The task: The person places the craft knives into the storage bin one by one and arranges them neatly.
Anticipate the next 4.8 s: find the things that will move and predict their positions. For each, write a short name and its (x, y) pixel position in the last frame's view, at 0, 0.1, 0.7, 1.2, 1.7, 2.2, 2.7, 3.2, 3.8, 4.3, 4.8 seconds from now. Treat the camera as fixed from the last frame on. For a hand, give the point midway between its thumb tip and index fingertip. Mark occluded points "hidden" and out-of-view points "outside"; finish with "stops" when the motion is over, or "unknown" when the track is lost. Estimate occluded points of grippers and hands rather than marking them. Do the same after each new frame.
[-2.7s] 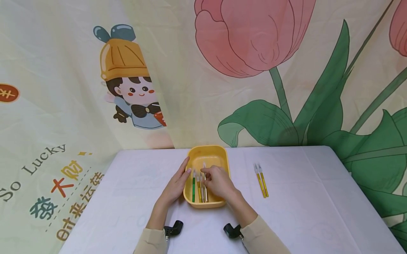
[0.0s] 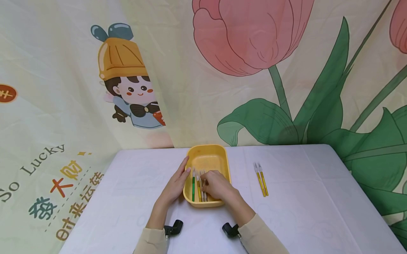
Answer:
right hand: (190, 182) (190, 182) (190, 179) (191, 176) (194, 170) (200, 165) (204, 163) (210, 159) (219, 156) (225, 155) (228, 156)

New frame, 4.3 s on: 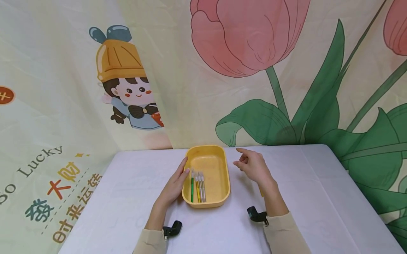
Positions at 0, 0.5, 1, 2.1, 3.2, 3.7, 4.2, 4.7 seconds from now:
gold craft knife: (260, 188) (260, 188) (260, 188) (260, 188) (260, 188) (257, 181) (253, 182) (251, 183)
right hand: (223, 155) (226, 156) (229, 157) (233, 160) (239, 165) (240, 167) (236, 171) (234, 174)

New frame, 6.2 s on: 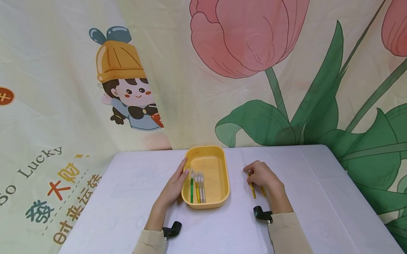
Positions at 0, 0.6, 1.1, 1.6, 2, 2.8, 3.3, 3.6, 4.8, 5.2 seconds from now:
gold craft knife: (251, 183) (250, 184) (250, 183) (244, 180) (242, 176) (237, 171) (235, 169) (232, 167) (219, 169) (216, 168)
right hand: (234, 174) (233, 175) (233, 173) (228, 169) (226, 166) (222, 162) (220, 160) (218, 159) (206, 161) (202, 161)

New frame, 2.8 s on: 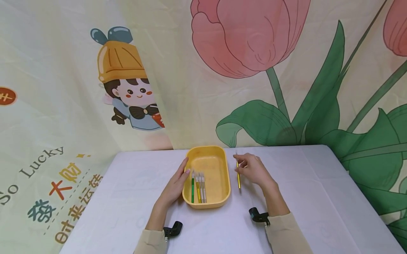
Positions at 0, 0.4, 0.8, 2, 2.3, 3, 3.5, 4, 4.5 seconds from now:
gold craft knife: (238, 171) (236, 169) (233, 168) (220, 169) (217, 168) (215, 168) (212, 170) (209, 174) (206, 177)
right hand: (223, 162) (221, 160) (218, 159) (206, 161) (203, 161) (201, 161) (198, 163) (195, 166) (192, 169)

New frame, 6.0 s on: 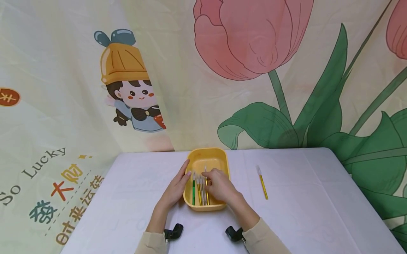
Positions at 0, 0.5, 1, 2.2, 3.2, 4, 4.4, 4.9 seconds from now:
right hand: (193, 180) (193, 182) (193, 183) (193, 185) (193, 185) (194, 176) (196, 172) (204, 165)

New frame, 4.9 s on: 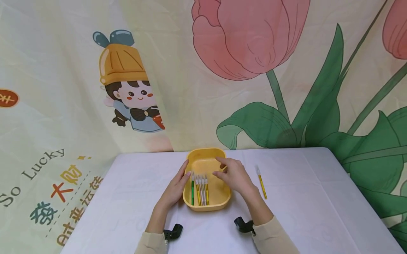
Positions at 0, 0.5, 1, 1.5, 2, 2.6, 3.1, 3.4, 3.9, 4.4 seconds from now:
right hand: (204, 165) (209, 161) (217, 157) (220, 157) (224, 156) (229, 155) (232, 156) (235, 156) (238, 157) (241, 157)

